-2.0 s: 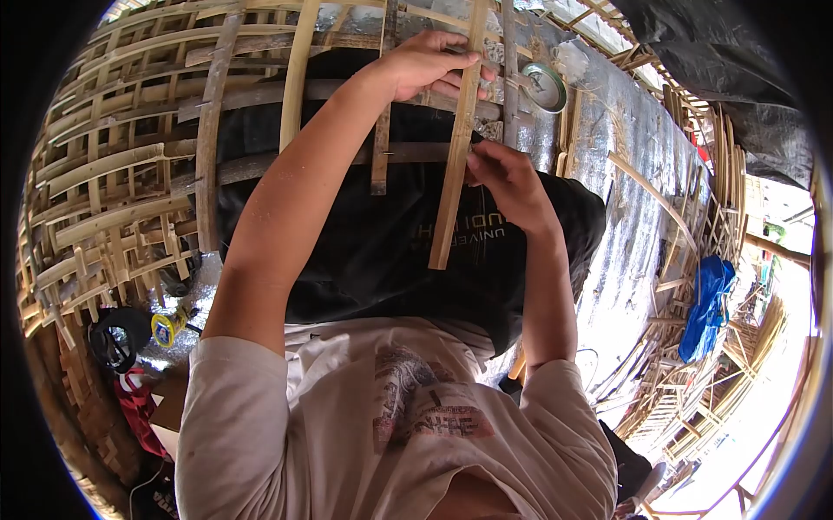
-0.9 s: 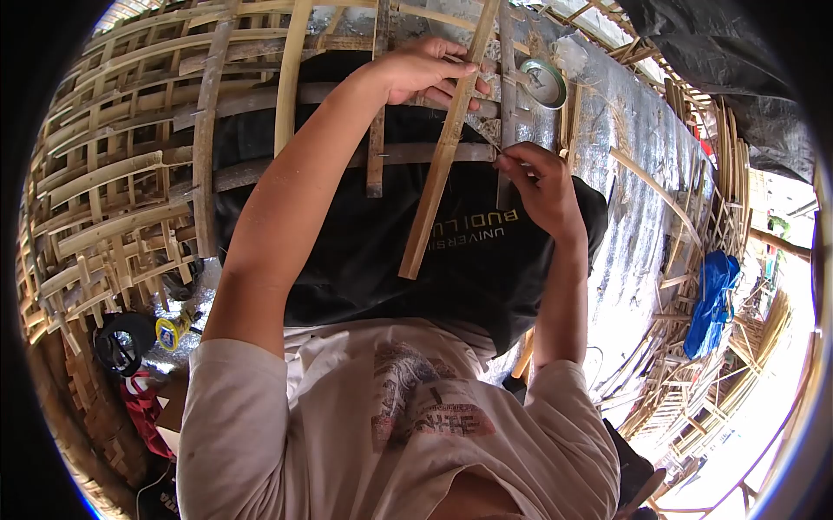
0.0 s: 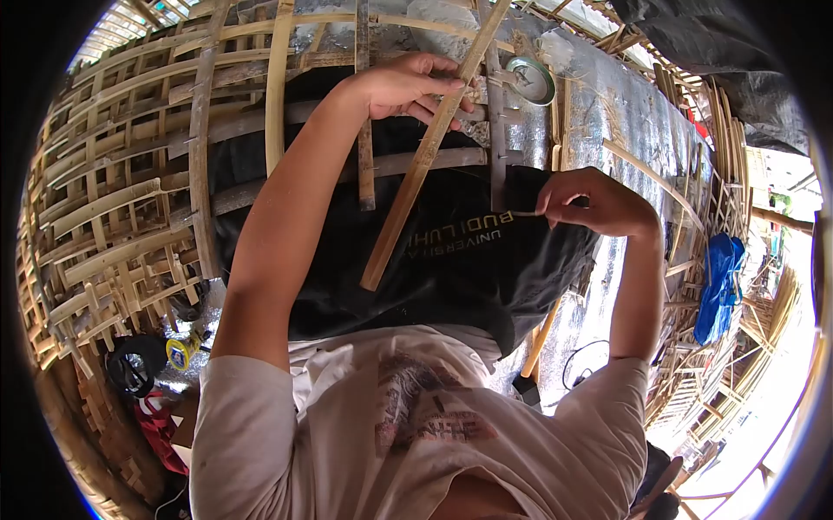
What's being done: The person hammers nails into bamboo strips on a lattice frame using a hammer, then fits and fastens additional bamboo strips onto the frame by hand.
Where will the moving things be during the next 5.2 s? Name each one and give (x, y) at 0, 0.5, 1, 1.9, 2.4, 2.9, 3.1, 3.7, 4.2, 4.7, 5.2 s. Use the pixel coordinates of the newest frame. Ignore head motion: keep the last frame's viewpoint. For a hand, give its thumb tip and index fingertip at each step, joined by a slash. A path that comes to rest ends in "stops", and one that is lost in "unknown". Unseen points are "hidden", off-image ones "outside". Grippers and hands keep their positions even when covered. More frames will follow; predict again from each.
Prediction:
left hand: (465, 84)/(469, 84) (465, 81)/(473, 81) (464, 76)/(473, 75) (465, 80)/(471, 80) (469, 77)/(475, 77) (464, 74)/(473, 72) (463, 73)/(473, 73) (466, 73)/(474, 72) (463, 67)/(467, 68) (467, 72)/(466, 67) (461, 53)/(470, 66)
right hand: (554, 212)/(553, 214) (645, 87)/(642, 74) (459, 169)/(463, 161) (517, 239)/(512, 233) (524, 146)/(520, 130) (438, 196)/(437, 192) (440, 196)/(439, 193) (607, 125)/(633, 120) (484, 171)/(486, 143) (419, 190)/(424, 134) (425, 201)/(454, 130)

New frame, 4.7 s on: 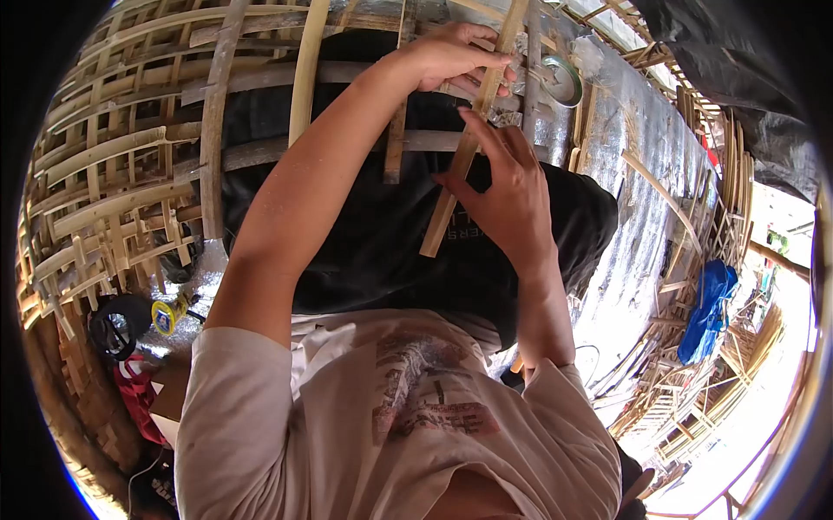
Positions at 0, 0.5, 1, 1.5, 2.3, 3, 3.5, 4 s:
left hand: (515, 62)/(512, 56) (513, 42)/(516, 56) (517, 54)/(518, 61) (523, 63)/(518, 66) (521, 67)/(519, 68) (523, 76)/(518, 73) stops
right hand: (452, 170)/(468, 114) (460, 183)/(496, 116) (488, 177)/(519, 120) (462, 190)/(454, 167) (477, 149)/(485, 138) (455, 186)/(454, 172) (464, 177)/(457, 161) (466, 186)/(453, 180)

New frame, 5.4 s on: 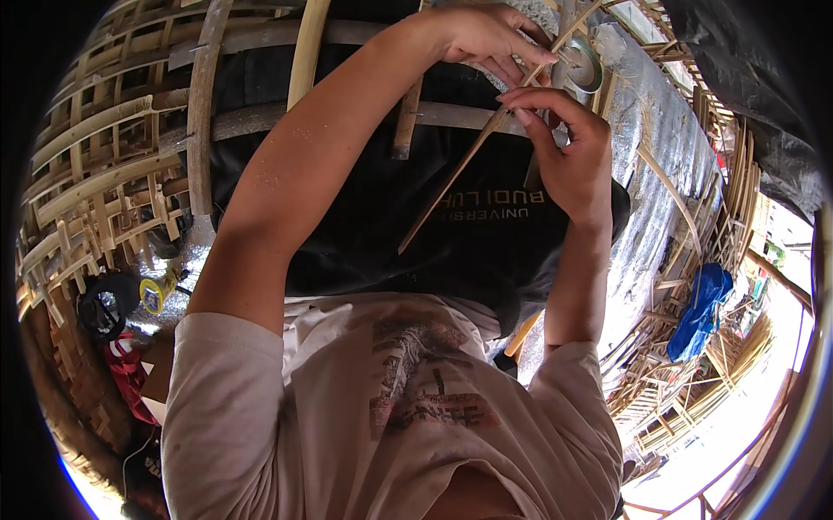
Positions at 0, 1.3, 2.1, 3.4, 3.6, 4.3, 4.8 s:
left hand: (562, 59)/(551, 62) (554, 52)/(551, 46) (560, 58)/(552, 48) (556, 66)/(552, 58) (555, 67)/(550, 58) (550, 74)/(547, 64) (551, 76)/(548, 71)
right hand: (519, 111)/(515, 104) (536, 79)/(542, 80) (538, 76)/(542, 75) (585, 74)/(582, 73) (592, 73)/(587, 72) (589, 63)/(573, 59) (573, 54)/(565, 55)

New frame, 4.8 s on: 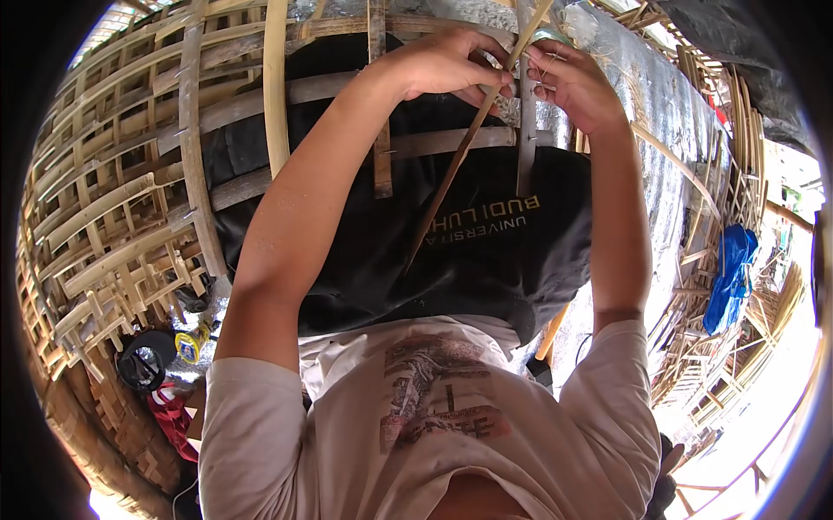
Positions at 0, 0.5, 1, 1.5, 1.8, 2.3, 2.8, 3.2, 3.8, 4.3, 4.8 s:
long flat bamboo strip: (483, 110) (487, 103) (482, 104) (501, 80) (501, 79) (500, 78) (496, 70) (490, 53) (478, 53) stops
left hand: (510, 80)/(509, 74) (511, 80)/(513, 76) (506, 75)/(504, 76) (509, 80)/(508, 74) (510, 81)/(508, 75) (511, 64)/(514, 65) (499, 29)/(516, 30) (481, 15)/(499, 14) (464, 12)/(482, 10) stops
right hand: (529, 50)/(524, 52) (549, 49)/(546, 46) (619, 52)/(618, 44) (589, 209)/(568, 197) (593, 242)/(572, 240) (740, 108)/(739, 93) (501, 114)/(488, 112) (495, 133)/(468, 118) (492, 131)/(465, 117) (485, 140)/(462, 128) (482, 144)/(457, 125)

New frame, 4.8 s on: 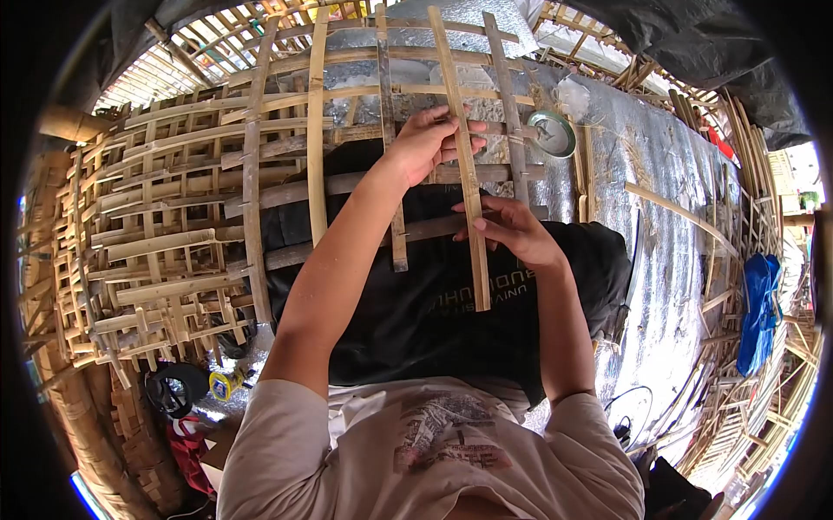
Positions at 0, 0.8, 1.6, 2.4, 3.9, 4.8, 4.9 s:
long flat bamboo strip: (463, 147) (464, 146) (465, 150) (463, 152) (470, 127) (461, 124) (460, 125)
left hand: (458, 116)/(470, 112) (457, 116)/(470, 111) (457, 116)/(470, 112) (451, 113)/(467, 107) (448, 109)/(436, 82) stops
right hand: (473, 223)/(456, 210) (471, 222)/(457, 209) (471, 225)/(456, 209) (477, 221)/(452, 206) (473, 198)/(485, 164) (458, 206)/(469, 171) (458, 206)/(467, 172)

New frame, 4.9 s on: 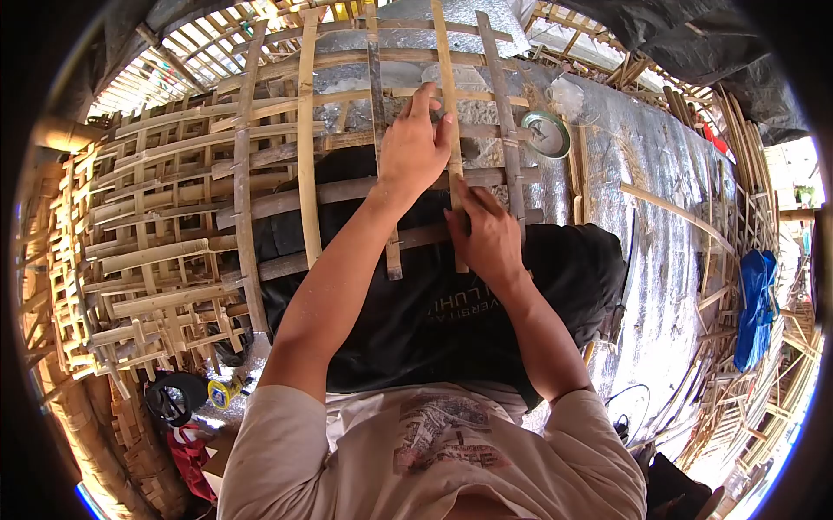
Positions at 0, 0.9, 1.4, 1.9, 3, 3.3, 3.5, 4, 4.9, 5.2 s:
left hand: (446, 118)/(429, 87) (448, 121)/(431, 90) (450, 127)/(437, 96) (452, 131)/(439, 97) (453, 132)/(441, 97) (457, 135)/(440, 100) (453, 133)/(442, 100) (450, 140)/(445, 106) stops

